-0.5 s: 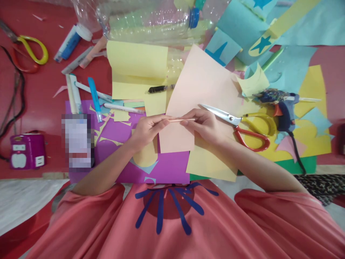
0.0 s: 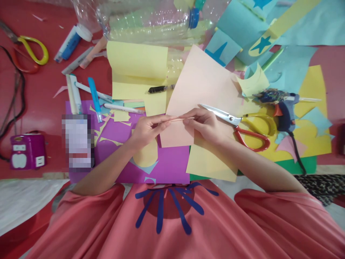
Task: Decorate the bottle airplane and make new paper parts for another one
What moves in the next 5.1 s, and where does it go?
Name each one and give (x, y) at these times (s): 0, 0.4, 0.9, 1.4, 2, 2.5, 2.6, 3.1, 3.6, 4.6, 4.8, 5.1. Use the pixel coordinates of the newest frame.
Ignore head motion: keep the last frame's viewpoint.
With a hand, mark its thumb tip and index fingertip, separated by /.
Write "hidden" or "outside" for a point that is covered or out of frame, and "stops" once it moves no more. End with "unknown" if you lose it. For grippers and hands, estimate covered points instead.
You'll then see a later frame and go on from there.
small peach paper strip with rolled edge: (176, 132) (176, 131) (177, 134) (176, 130) (176, 132) (176, 130) (176, 130) (176, 129) (175, 126) (179, 124) (186, 125) (184, 130)
left hand: (172, 123)/(176, 117) (172, 124)/(176, 121) (172, 123)/(175, 114) (173, 121)/(176, 119) (171, 120)/(174, 117) (173, 121)/(174, 118) (172, 121)/(174, 117) (170, 120)/(173, 118) (172, 121)/(170, 117) (174, 124)/(176, 119) (177, 133)/(180, 123) (182, 157)/(185, 116)
right hand: (182, 122)/(181, 121) (180, 121)/(180, 119) (180, 122)/(179, 122) (181, 123)/(178, 123) (180, 121)/(178, 122) (179, 122)/(178, 121) (179, 122)/(178, 120) (180, 122)/(178, 121) (180, 122)/(179, 118) (182, 121)/(182, 117) (182, 119)/(179, 125) (181, 121)/(181, 131)

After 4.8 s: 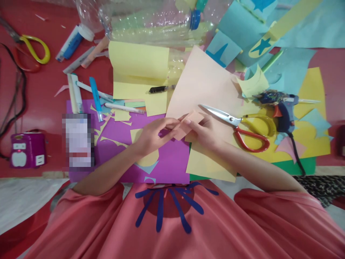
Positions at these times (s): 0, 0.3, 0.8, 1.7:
small peach paper strip with rolled edge: (186, 125) (185, 130) (182, 130) (182, 131)
left hand: (177, 133)/(180, 123) (182, 156)/(185, 116) (181, 153)/(182, 109) (182, 152)/(185, 113)
right hand: (183, 119)/(179, 124) (181, 121)/(181, 131) (178, 125)/(183, 136) (172, 135)/(184, 139)

